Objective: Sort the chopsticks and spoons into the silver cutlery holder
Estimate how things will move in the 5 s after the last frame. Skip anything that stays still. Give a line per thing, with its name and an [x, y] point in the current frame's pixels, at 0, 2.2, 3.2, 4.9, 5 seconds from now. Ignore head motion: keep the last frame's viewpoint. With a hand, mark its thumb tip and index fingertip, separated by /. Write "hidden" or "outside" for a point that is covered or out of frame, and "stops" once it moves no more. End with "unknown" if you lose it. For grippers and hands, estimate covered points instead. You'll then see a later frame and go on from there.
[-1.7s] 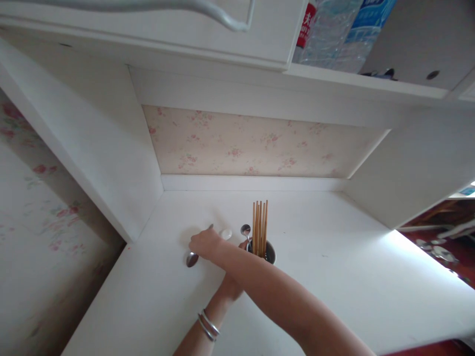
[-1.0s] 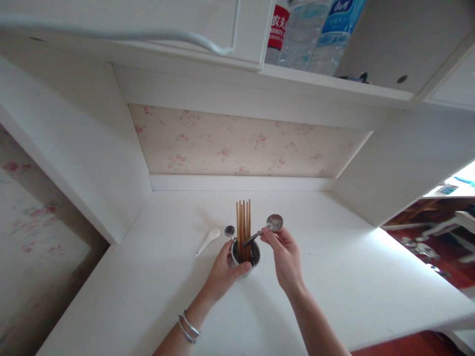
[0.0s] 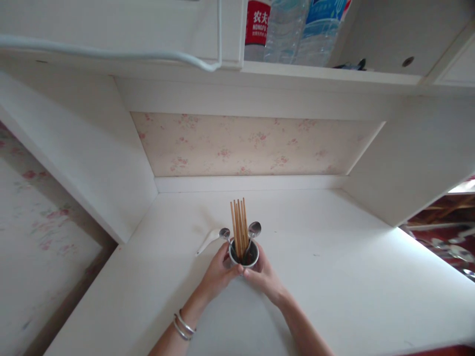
silver perforated cutlery holder: [243, 256] [251, 259] [280, 237] [307, 223] [307, 222]
white ceramic spoon: [209, 239] [250, 240] [307, 209] stops
left hand: [246, 266]/[243, 239] [246, 245]/[244, 242] [228, 263]/[222, 270] [225, 271]/[222, 276] [226, 271]/[222, 276]
right hand: [244, 271]/[245, 239] [243, 275]/[248, 243] [279, 241]/[285, 223] [304, 225]/[322, 213] [308, 228]/[331, 217]

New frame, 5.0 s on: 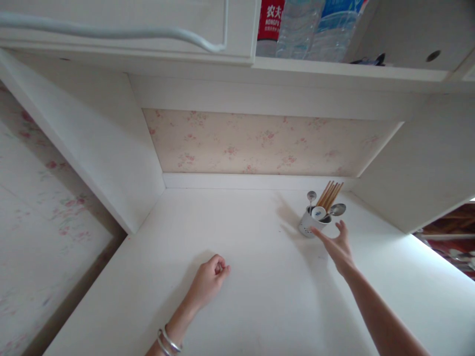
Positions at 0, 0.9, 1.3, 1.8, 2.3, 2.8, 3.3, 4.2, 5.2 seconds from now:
silver perforated cutlery holder: [312, 224] [312, 224] [312, 224] [312, 224] [312, 224] [312, 224] [308, 220] [238, 289] [234, 302]
large metal spoon: [335, 211] [335, 211] [335, 211] [335, 211] [335, 211] [335, 211] [335, 211] [193, 244] hidden
white ceramic spoon: [318, 214] [318, 214] [318, 214] [318, 214] [318, 214] [318, 214] [318, 214] [201, 239] [211, 239]
bunch of wooden chopsticks: [329, 197] [329, 197] [329, 197] [329, 197] [329, 197] [329, 197] [329, 197] [192, 225] [204, 231]
left hand: [228, 266]/[225, 271] [225, 240]/[224, 251] [225, 241]/[225, 251] [226, 241]/[225, 251] [227, 241]/[226, 252] [232, 243]/[224, 255] [228, 236]/[225, 244] [206, 229]/[211, 224] [224, 234]/[219, 226]
right hand: [313, 229]/[338, 220] [226, 239]/[228, 253] [226, 239]/[228, 253] [227, 239]/[229, 253] [228, 238]/[228, 252] [313, 231]/[335, 233] [295, 216]/[306, 211] [227, 264]/[222, 273] [229, 275]/[220, 280]

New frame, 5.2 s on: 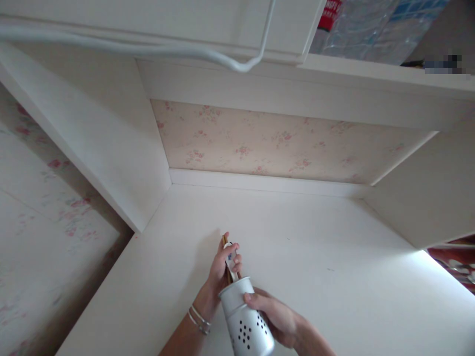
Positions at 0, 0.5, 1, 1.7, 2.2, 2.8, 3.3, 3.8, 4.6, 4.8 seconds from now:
silver perforated cutlery holder: [247, 318] [257, 329] [263, 324] [262, 321] stops
white ceramic spoon: [232, 263] [210, 231] hidden hidden [233, 216] stops
small metal spoon: hidden [206, 254] hidden hidden [219, 225] stops
bunch of wooden chopsticks: [228, 259] [202, 240] [179, 232] [190, 220] [209, 198] [198, 228] [202, 229] [204, 228] [196, 226] [195, 225]
left hand: [236, 245]/[229, 233] [214, 207]/[206, 196] [226, 213]/[224, 202] [226, 209]/[224, 208] [209, 196]/[204, 195] [206, 197]/[199, 198] [208, 214]/[204, 217] [208, 213]/[203, 211] [200, 214]/[203, 209] [206, 214]/[208, 214]
right hand: [245, 296]/[233, 296] [269, 340]/[245, 318] [275, 321]/[247, 306] [274, 317]/[247, 305] [271, 316]/[247, 301] [273, 316]/[246, 303] [272, 320]/[246, 303] [272, 317]/[246, 300] [270, 316]/[247, 298] [270, 311]/[249, 295]

